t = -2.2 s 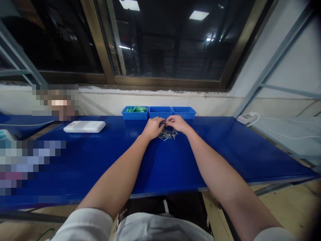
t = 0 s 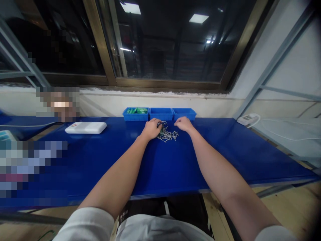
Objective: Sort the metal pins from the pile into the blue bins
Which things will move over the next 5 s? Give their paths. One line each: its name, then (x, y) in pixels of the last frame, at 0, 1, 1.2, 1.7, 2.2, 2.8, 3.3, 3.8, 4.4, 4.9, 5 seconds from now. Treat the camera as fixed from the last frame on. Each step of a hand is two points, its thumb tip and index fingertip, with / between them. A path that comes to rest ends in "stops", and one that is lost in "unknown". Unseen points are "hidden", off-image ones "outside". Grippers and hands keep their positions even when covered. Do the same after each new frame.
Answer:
thin metal pin: hidden (168, 125) (167, 125) (168, 122) (174, 114) hidden hidden hidden hidden hidden hidden
thin metal pin: hidden hidden hidden hidden hidden hidden (175, 132) (166, 125) (165, 123) stops
left hand: (161, 125)/(162, 123) (168, 127)/(166, 125) (165, 124)/(165, 125) (163, 123)/(164, 123) (161, 122)/(161, 116) (158, 124)/(158, 120) (158, 125)/(158, 122) (164, 127)/(166, 125) (163, 124)/(164, 124) stops
right hand: (175, 125)/(176, 125) (169, 122)/(170, 123) (168, 123)/(169, 124) (168, 120)/(169, 123) (178, 112)/(177, 113) (177, 124)/(178, 126) (178, 134)/(180, 131) (168, 127)/(166, 127) (167, 122)/(167, 124) (169, 122)/(167, 120) (169, 123)/(166, 120)

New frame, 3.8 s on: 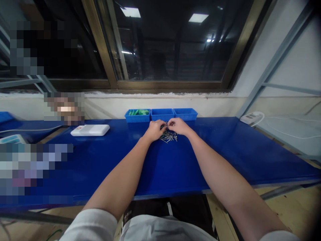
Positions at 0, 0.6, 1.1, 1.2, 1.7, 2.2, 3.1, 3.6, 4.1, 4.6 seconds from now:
thin metal pin: (168, 125) (166, 123) (166, 123) (166, 123) (175, 114) hidden hidden hidden hidden hidden
left hand: (166, 127)/(167, 126) (164, 125)/(166, 125) (164, 124)/(165, 124) (164, 124)/(165, 124) (157, 121)/(158, 119) (158, 123)/(159, 121) (165, 129)/(164, 126) (164, 127)/(163, 125) (163, 126)/(162, 124) (164, 126)/(166, 123)
right hand: (169, 128)/(168, 127) (168, 122)/(168, 124) (170, 123)/(168, 121) (170, 123)/(167, 121) (177, 118)/(176, 111) (174, 119)/(175, 113) (171, 125)/(170, 123) (173, 125)/(174, 125) (177, 129)/(176, 128) (170, 125)/(169, 127)

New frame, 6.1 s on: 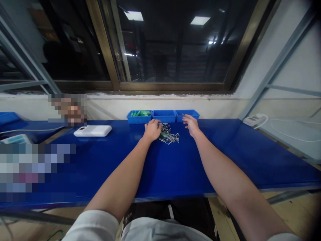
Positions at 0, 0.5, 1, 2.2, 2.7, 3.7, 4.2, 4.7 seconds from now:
thin metal pin: hidden hidden (169, 131) (168, 125) (168, 126) (168, 123) (167, 124) (173, 113)
left hand: (161, 124)/(161, 123) (166, 129)/(162, 125) (168, 134)/(163, 126) (167, 128)/(168, 128) (167, 128)/(167, 130) (160, 125)/(162, 125) (166, 125)/(167, 123) (158, 125)/(156, 119)
right hand: (183, 119)/(184, 115) (178, 126)/(176, 124) (171, 131)/(170, 132) (169, 126)/(169, 126) (170, 125)/(170, 129) (175, 121)/(172, 121) (169, 125)/(169, 124) (174, 120)/(172, 115)

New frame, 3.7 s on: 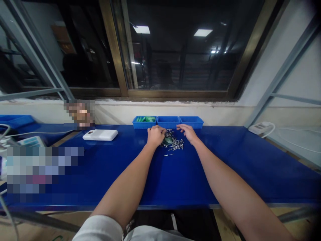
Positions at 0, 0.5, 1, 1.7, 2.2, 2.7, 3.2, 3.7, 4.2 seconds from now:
thin metal pin: (173, 129) (172, 130) (177, 119) hidden hidden hidden hidden hidden hidden
thin metal pin: hidden hidden hidden hidden (175, 135) (175, 133) (172, 132) (172, 131) (174, 129)
left hand: (165, 130)/(166, 131) (171, 131)/(172, 129) (163, 130)/(161, 124) (168, 134)/(165, 129) (168, 136)/(170, 133) (168, 134)/(170, 131) (169, 133)/(170, 135) (170, 132)/(170, 132) (166, 132)/(167, 133)
right hand: (179, 127)/(176, 127) (174, 131)/(174, 130) (178, 126)/(177, 120) (179, 133)/(177, 132) (176, 137)/(176, 138) (177, 135)/(175, 136) (174, 134)/(173, 135) (176, 130)/(175, 131) (178, 129)/(177, 128)

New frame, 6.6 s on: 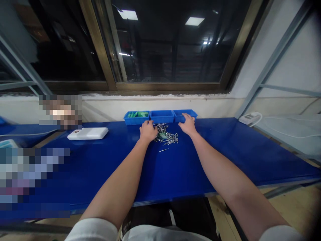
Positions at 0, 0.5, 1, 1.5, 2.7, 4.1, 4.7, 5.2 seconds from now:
thin metal pin: hidden hidden (163, 129) (162, 128) (170, 122) (171, 115) hidden hidden
left hand: (156, 126)/(153, 121) (160, 129)/(159, 124) (155, 128)/(160, 126) (156, 127)/(160, 125) (159, 125)/(158, 119) (161, 128)/(157, 125) (160, 129)/(162, 127) (160, 131)/(163, 128)
right hand: (180, 123)/(181, 114) (169, 129)/(166, 129) (163, 131)/(163, 132) (163, 131)/(163, 133) (174, 120)/(172, 122) (174, 122)/(170, 116) (171, 128)/(167, 126) (169, 129)/(165, 126)

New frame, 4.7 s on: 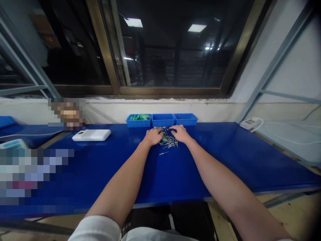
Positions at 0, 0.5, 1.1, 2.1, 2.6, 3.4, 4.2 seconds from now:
thin metal pin: hidden hidden (168, 131) (166, 128) (179, 123) hidden hidden
left hand: (161, 133)/(163, 131) (161, 134)/(164, 132) (162, 134)/(165, 132) (162, 129)/(164, 131) (159, 127)/(160, 124) (157, 129)/(158, 126) (168, 137)/(162, 129)
right hand: (172, 132)/(169, 129) (170, 132)/(166, 130) (169, 132)/(168, 132) (167, 130)/(167, 129) (180, 124)/(178, 122) (181, 124)/(186, 115) (170, 132)/(170, 133)

